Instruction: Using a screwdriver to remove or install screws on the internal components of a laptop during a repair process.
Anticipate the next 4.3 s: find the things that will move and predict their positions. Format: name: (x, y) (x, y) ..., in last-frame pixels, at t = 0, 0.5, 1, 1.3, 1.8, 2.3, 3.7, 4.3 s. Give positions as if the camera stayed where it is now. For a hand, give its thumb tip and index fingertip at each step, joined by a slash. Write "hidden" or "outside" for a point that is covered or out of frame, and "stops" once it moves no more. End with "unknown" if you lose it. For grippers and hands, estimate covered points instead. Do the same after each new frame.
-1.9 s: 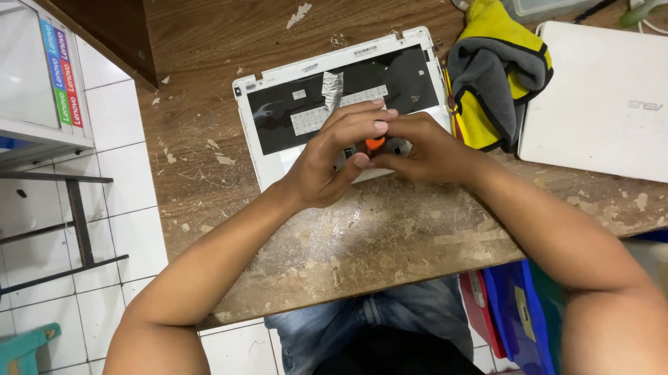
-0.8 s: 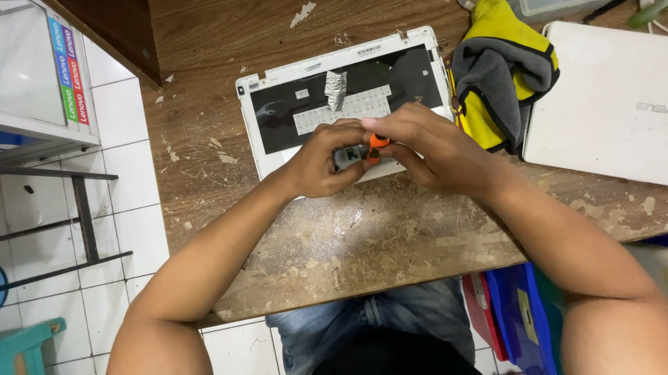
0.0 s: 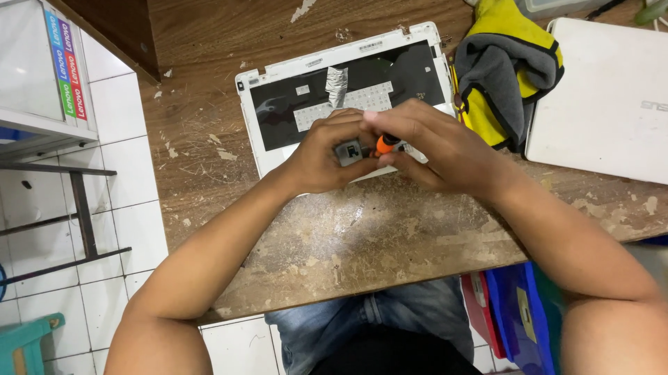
left hand: (384, 162)/(378, 153) (383, 164)/(377, 156) (386, 164)/(367, 149) (386, 161)/(380, 154) (384, 166)/(375, 156) (385, 164)/(370, 155) (377, 159)/(366, 141) (362, 155)/(381, 128)
right hand: (377, 157)/(363, 116) (375, 165)/(367, 120) (371, 161)/(363, 120) (375, 156)/(368, 118) (377, 161)/(367, 132) (378, 160)/(368, 137) (374, 166)/(357, 128) (372, 162)/(356, 125)

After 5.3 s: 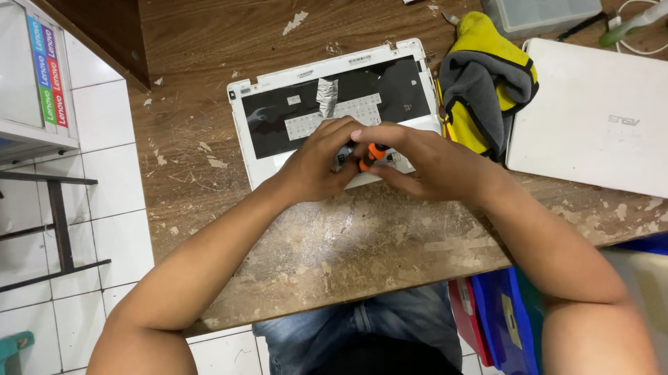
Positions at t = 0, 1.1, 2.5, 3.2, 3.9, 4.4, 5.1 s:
orange and black screwdriver: (374, 153) (372, 161) (383, 134) (376, 146) (377, 142) (374, 154) (374, 156)
left hand: (354, 156)/(365, 152) (356, 165)/(351, 158) (351, 144)/(351, 139) (348, 164)/(365, 133) (349, 132)/(347, 104) (352, 162)/(367, 151) (350, 165)/(361, 155)
right hand: (366, 174)/(345, 132) (366, 175)/(349, 143) (375, 153)/(368, 93) (373, 160)/(354, 119) (370, 159)/(367, 108) (369, 164)/(358, 134) (369, 168)/(351, 132)

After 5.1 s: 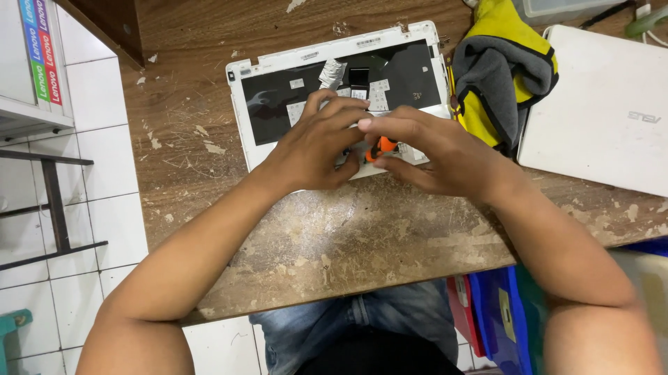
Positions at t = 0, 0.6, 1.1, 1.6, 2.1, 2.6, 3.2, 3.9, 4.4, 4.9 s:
orange and black screwdriver: (382, 147) (378, 148) (382, 143) (385, 145) (386, 145) (387, 144) (376, 148) (368, 152) (369, 148) (369, 143)
left hand: (355, 154)/(367, 145) (358, 152)/(362, 148) (358, 154)/(368, 145) (355, 163)/(367, 148) stops
right hand: (376, 159)/(359, 119) (376, 164)/(361, 129) (375, 155)/(354, 121) (380, 156)/(361, 120) (375, 166)/(360, 126) (375, 162)/(365, 127) (374, 158)/(362, 129) (374, 166)/(357, 135) (358, 170)/(339, 155) (367, 160)/(357, 121)

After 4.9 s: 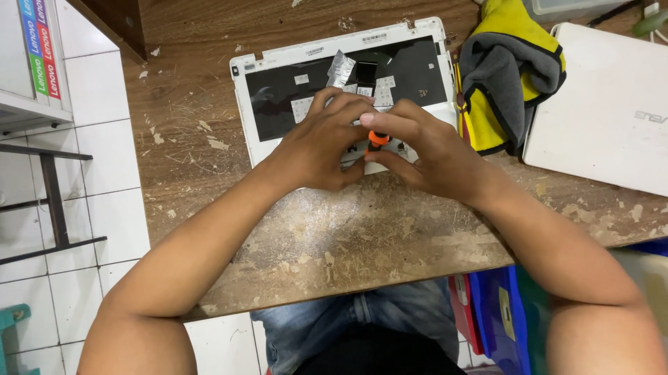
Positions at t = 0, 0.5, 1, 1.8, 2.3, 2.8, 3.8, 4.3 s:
orange and black screwdriver: (377, 140) (380, 142) (385, 142) (388, 145) (388, 148) (391, 137) (381, 153) (381, 153)
right hand: (374, 157)/(366, 117) (378, 159)/(366, 120) (381, 157)/(366, 121) (388, 155)/(372, 129) (389, 158)/(369, 134) (382, 157)/(372, 112) (381, 163)/(365, 132) (381, 163)/(362, 133)

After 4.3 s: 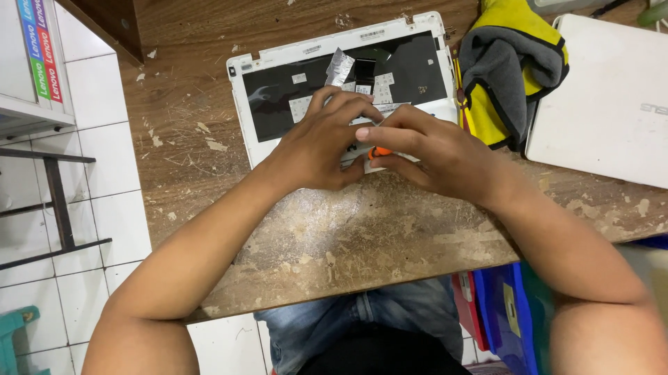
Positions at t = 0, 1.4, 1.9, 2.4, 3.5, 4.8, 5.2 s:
orange and black screwdriver: (380, 152) (411, 105) (355, 112) (325, 101) (323, 101) (327, 107) (330, 107)
left hand: (361, 162)/(370, 148) (393, 155)/(386, 131) (385, 141)/(376, 102) (359, 104)/(345, 101) (359, 103)/(346, 101) (365, 111)/(354, 107) (366, 109)/(354, 106)
right hand: (379, 162)/(360, 133) (394, 120)/(425, 52) (398, 116)/(413, 54) (406, 128)/(404, 121) (394, 126)/(396, 122) (442, 77)/(446, 76) (452, 85)/(460, 83)

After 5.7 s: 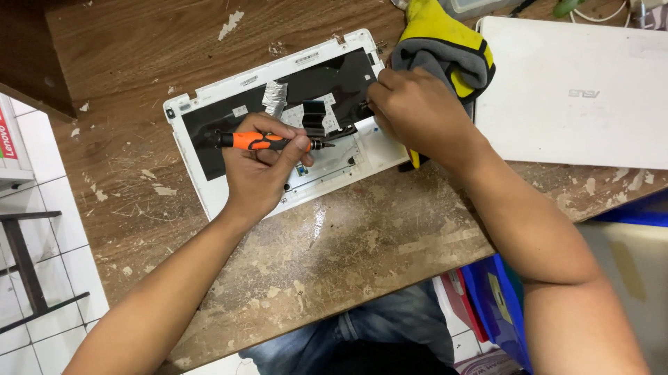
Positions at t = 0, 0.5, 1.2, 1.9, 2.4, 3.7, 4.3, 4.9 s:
left hand: (304, 139)/(292, 137) (304, 139)/(292, 136) (304, 139)/(292, 136) (308, 139)/(296, 136) (310, 141)/(301, 139) (316, 143)/(306, 141) stops
right hand: (379, 100)/(385, 104) (378, 99)/(365, 89) (373, 100)/(377, 102) (379, 103)/(386, 101) (375, 102)/(374, 97) stops

